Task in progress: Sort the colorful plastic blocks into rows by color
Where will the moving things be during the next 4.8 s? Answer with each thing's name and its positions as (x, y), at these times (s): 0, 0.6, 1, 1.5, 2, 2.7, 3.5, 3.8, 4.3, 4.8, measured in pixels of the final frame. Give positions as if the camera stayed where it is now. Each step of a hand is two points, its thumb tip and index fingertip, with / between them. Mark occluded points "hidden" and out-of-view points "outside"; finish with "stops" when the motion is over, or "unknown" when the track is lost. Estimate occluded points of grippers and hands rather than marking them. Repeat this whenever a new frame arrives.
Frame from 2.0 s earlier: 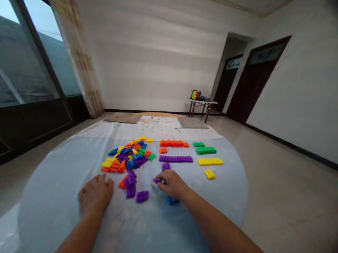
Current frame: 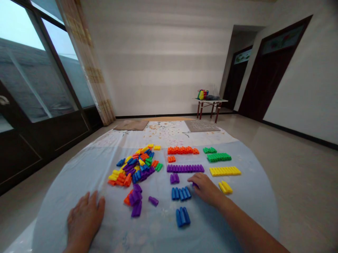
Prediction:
purple double block: (194, 185) (192, 176) (173, 165) (171, 167) (172, 166) (168, 170) hidden hidden hidden hidden
purple double block: (135, 197) (135, 197) (135, 197) (135, 197) (135, 197) (134, 200) (172, 165) (185, 166) (184, 178) (181, 179)
left hand: (102, 198)/(95, 193) (111, 186)/(107, 186) (113, 188)/(107, 187) (114, 189)/(108, 188) stops
right hand: (196, 187)/(187, 183) (193, 181)/(189, 170) (171, 169)/(170, 163) (170, 169)/(170, 161) (173, 171)/(170, 164) (136, 208)/(128, 198) (176, 168)/(170, 157) (185, 171)/(181, 162) (187, 184)/(181, 173) (184, 181)/(179, 172)

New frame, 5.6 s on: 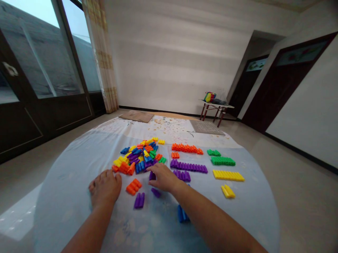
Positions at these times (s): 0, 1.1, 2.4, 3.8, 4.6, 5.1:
single purple block: (156, 193) (156, 193) (156, 193) (195, 162) hidden hidden
purple double block: (152, 176) (181, 162) (181, 164) hidden hidden hidden
purple double block: (139, 200) (139, 200) (190, 163) (188, 164) hidden hidden
right hand: (148, 184)/(146, 171) (180, 167)/(177, 158) (190, 165)/(186, 157) (193, 163)/(192, 159) (189, 164)/(187, 167) (180, 171)/(180, 176)

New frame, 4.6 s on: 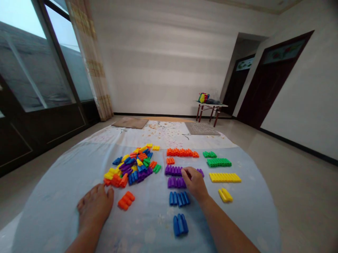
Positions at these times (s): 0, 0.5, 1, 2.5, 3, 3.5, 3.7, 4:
blue triple block: (133, 178) (133, 178) (133, 178) (138, 206) (156, 192) (157, 188) (155, 191) (155, 191)
yellow triple block: hidden hidden hidden (131, 211) (146, 193) (147, 188) (142, 185) (127, 175)
blue plastic block: hidden hidden hidden (120, 208) (137, 184) hidden hidden hidden
purple block cluster: (145, 174) (145, 174) (141, 176) (147, 189) hidden hidden hidden hidden
left hand: (110, 188)/(104, 187) (107, 190)/(103, 187) (108, 191)/(103, 187) (102, 190)/(101, 186) (142, 185)/(141, 172) (140, 181)/(137, 173) (144, 184)/(141, 176) (131, 175)/(127, 169)
right hand: (183, 171)/(182, 174) (174, 180)/(174, 184) (139, 173)/(143, 166) (137, 220)/(132, 205) (151, 202)/(148, 189) (151, 199)/(151, 184) (151, 200)/(151, 187) (152, 198)/(151, 187)

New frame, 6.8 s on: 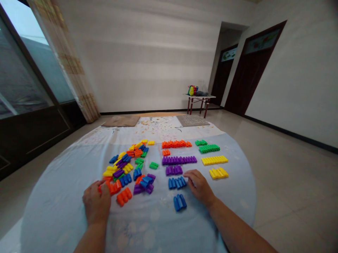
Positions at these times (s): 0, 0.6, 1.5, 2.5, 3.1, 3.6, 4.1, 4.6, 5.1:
blue triple block: (145, 181) (145, 181) (171, 171) (190, 195) (188, 195) (187, 196) (189, 200) stops
orange triple block: (124, 197) (125, 202) (127, 207) stops
orange triple block: (114, 187) (125, 187) (130, 190) stops
left hand: (105, 185)/(107, 181) (125, 185)/(126, 182) (117, 177)/(118, 174) (114, 181)/(116, 181) (113, 181)/(116, 181) unknown
right hand: (190, 180)/(182, 177) (187, 179)/(180, 177) (172, 179)/(171, 169) (194, 207)/(186, 187) (192, 203)/(187, 185) (192, 203)/(188, 189) (205, 181)/(201, 179) (159, 184)/(155, 179) (137, 199)/(130, 186)

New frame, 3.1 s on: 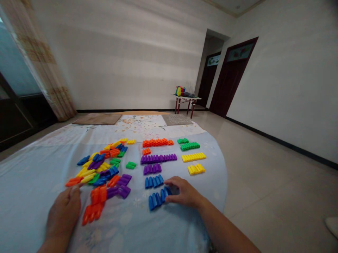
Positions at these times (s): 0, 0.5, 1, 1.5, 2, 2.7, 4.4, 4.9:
orange triple block: (99, 195) (99, 195) (99, 195) (99, 195) (98, 198) (128, 209) (169, 142) (168, 142)
right hand: (167, 201)/(164, 183) (167, 202)/(164, 188) (181, 179)/(179, 177) (133, 185)/(129, 180) (106, 204)/(98, 190) (133, 213)/(118, 206) (171, 144)/(168, 139) (147, 158)/(144, 155)

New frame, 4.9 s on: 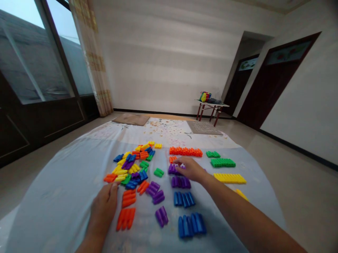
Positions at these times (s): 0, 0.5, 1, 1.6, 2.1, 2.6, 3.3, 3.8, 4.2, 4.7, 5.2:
orange triple block: (129, 198) (129, 198) (129, 198) (129, 198) (129, 198) (129, 198) (129, 198) (129, 198) (129, 198) (120, 199) (119, 192)
orange double block: (143, 187) (142, 192) (140, 199) (142, 202) (188, 177) (199, 184) (180, 158) stops
left hand: (117, 184)/(120, 185) (116, 186)/(121, 186) (115, 186)/(121, 186) (115, 185)/(120, 184) (116, 184)/(120, 184) (116, 184)/(119, 183) (116, 184)/(120, 184) (118, 185)/(121, 186) (126, 195)/(128, 188) (127, 195)/(116, 201) (124, 197)/(124, 186)

